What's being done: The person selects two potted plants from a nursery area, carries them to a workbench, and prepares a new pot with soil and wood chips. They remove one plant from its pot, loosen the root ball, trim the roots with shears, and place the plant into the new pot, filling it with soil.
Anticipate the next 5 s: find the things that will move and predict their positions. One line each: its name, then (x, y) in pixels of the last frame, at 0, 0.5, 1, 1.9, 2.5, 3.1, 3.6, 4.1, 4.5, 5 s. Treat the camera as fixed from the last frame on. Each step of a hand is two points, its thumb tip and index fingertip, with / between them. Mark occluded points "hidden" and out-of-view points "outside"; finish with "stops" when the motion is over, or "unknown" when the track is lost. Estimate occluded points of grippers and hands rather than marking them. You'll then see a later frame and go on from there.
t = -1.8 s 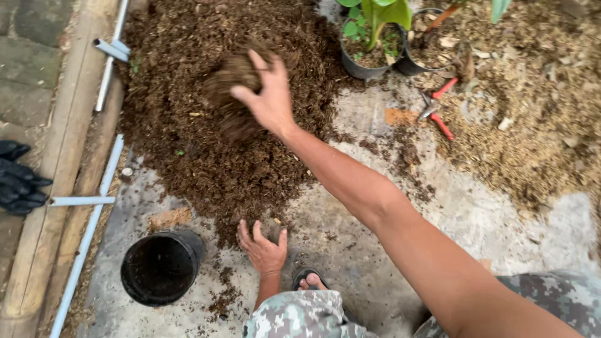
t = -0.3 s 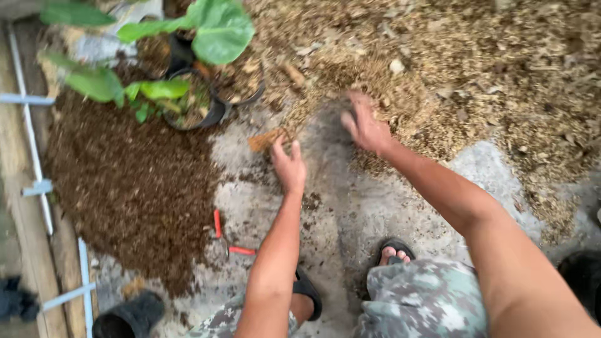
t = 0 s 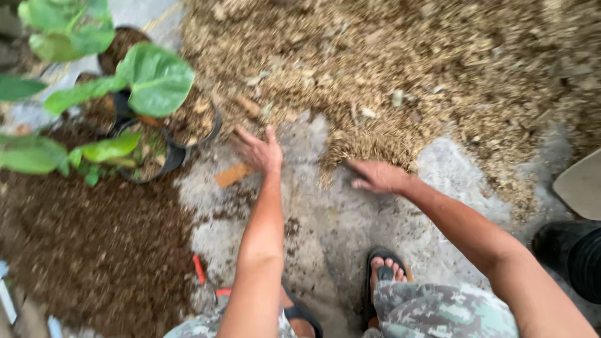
wide black plastic pot: hidden hidden hidden hidden hidden hidden outside outside outside (446, 217)
left hand: (268, 126)/(235, 127) (281, 79)/(246, 78) (282, 88)/(251, 85) (283, 99)/(253, 90) (280, 107)/(253, 95) (268, 110)/(246, 93) (273, 88)/(251, 81) (311, 96)/(307, 94) (283, 134)/(282, 125) (271, 142)/(264, 140)

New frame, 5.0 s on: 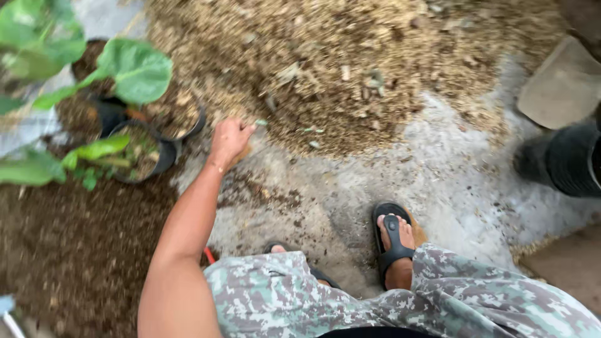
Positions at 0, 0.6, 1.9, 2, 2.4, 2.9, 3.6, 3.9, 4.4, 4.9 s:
wide black plastic pot: (424, 155) (241, 151) (254, 128) stops
small black nursery pot: (177, 115) (177, 115) (177, 115) (177, 115) (177, 115) (177, 115) (177, 115) (165, 112) (175, 146) (123, 270)
broad-leaved plant with root ball: (155, 94) (155, 94) (155, 94) (155, 94) (155, 94) (155, 94) (155, 94) (147, 103) (160, 134) (120, 235)
left hand: (255, 127)/(248, 127) (223, 168)/(217, 161) (248, 163)/(218, 144) (250, 167)/(223, 149) (249, 197)/(240, 187) (257, 211)/(248, 198) (238, 213)/(235, 211) (226, 228)/(224, 222) (198, 222)/(198, 214) (106, 300)/(124, 262)
right hand: (561, 132)/(561, 130) (303, 102)/(284, 54) (267, 134)/(258, 131) (262, 129)/(254, 131) (297, 86)/(285, 65) (262, 128)/(245, 121) (184, 129)/(189, 126) (174, 116)/(188, 115) (191, 160)/(192, 152) (153, 267)/(145, 216)

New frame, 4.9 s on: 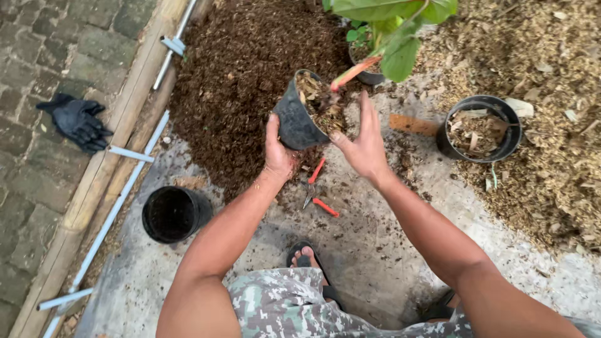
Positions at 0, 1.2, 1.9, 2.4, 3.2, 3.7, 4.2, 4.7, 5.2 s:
small black nursery pot: (306, 112) (374, 102) (234, 163) (259, 208) stops
broad-leaved plant with root ball: (333, 89) (356, 144) (361, 114) (334, 110) (260, 107) (254, 97) (293, 119) (305, 120) (291, 109)
left hand: (273, 116)/(298, 108) (300, 108)/(322, 96) (240, 156)/(210, 125) (285, 120)/(280, 104) (235, 121)/(270, 102) (231, 117)/(269, 97) (270, 125)/(310, 122) (273, 128)/(304, 123) (265, 121)/(292, 113)
right hand: (334, 132)/(362, 97) (399, 96)/(374, 84) (388, 101)/(360, 93) (358, 95)/(342, 85) (330, 178)/(315, 129) (292, 159)/(301, 134) (333, 131)/(321, 103) (334, 115)/(335, 100) (294, 156)/(283, 150)

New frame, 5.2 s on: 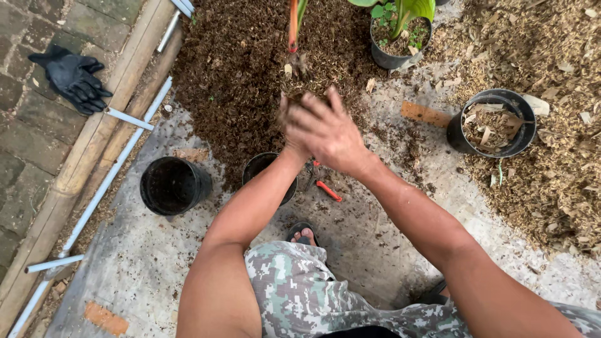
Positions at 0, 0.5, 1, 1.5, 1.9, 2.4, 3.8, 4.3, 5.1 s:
broad-leaved plant with root ball: (308, 83) (345, 64) (356, 67) (335, 67) (314, 74) (316, 86) (317, 92) (311, 106) (309, 91)
left hand: (277, 93)/(307, 88) (316, 93)/(310, 74) (334, 106)/(310, 70) (316, 77)/(310, 64) (288, 75)/(311, 75) (305, 94)/(290, 82) (303, 105)/(294, 90) (301, 118)/(295, 102) (284, 93)/(300, 90)
right hand: (307, 132)/(297, 125) (358, 95)/(361, 62) (388, 89)/(371, 70) (339, 108)/(378, 46) (333, 102)/(353, 56) (331, 113)/(338, 74) (348, 104)/(349, 85) (344, 107)/(343, 94) (338, 106)/(345, 88)

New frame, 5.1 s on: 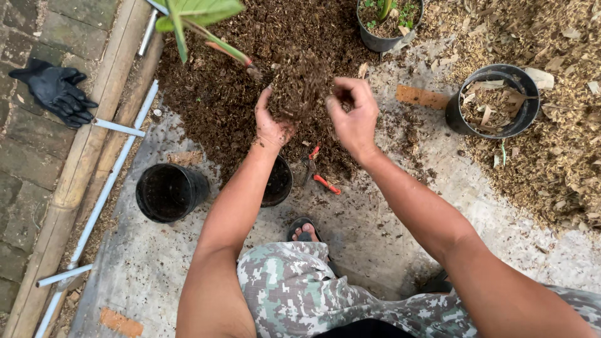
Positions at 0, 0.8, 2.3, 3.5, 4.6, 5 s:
broad-leaved plant with root ball: (296, 83) (298, 81) (298, 80) (289, 86) (512, 100) (508, 81)
left hand: (269, 88)/(287, 82) (298, 89)/(266, 78) (273, 78)/(294, 73) (265, 86)/(286, 80) (504, 102)/(489, 76) (487, 83)/(449, 56)
right hand: (326, 98)/(331, 78) (311, 103)/(331, 87) (320, 94)/(340, 61) (336, 96)/(333, 66) (537, 104)/(534, 95) (548, 89)/(551, 65)

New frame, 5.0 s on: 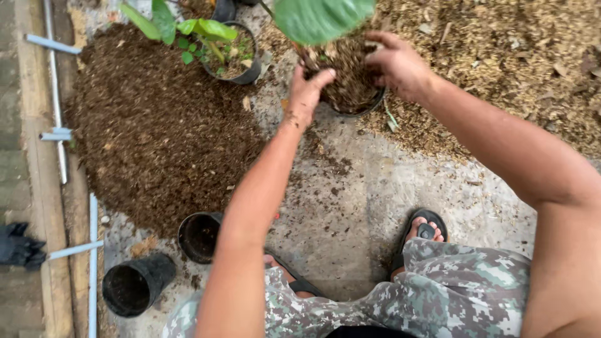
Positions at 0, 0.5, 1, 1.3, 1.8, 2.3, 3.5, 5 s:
broad-leaved plant with root ball: (346, 64) (209, 106) (196, 141) (197, 146) (205, 142) (222, 142) (224, 143) (208, 146)
left hand: (332, 73)/(300, 61) (199, 110)/(172, 95) (189, 143)/(170, 137) (192, 149)/(173, 143) (192, 144)/(172, 146) (216, 156)/(194, 133) (222, 158)/(209, 135) (197, 144)/(195, 148)
right hand: (366, 62)/(364, 37) (223, 108)/(226, 85) (210, 154)/(221, 128) (216, 153)/(222, 140) (231, 159)/(226, 135) (229, 155)/(233, 121) (235, 148)/(232, 129) (234, 144)/(242, 123)

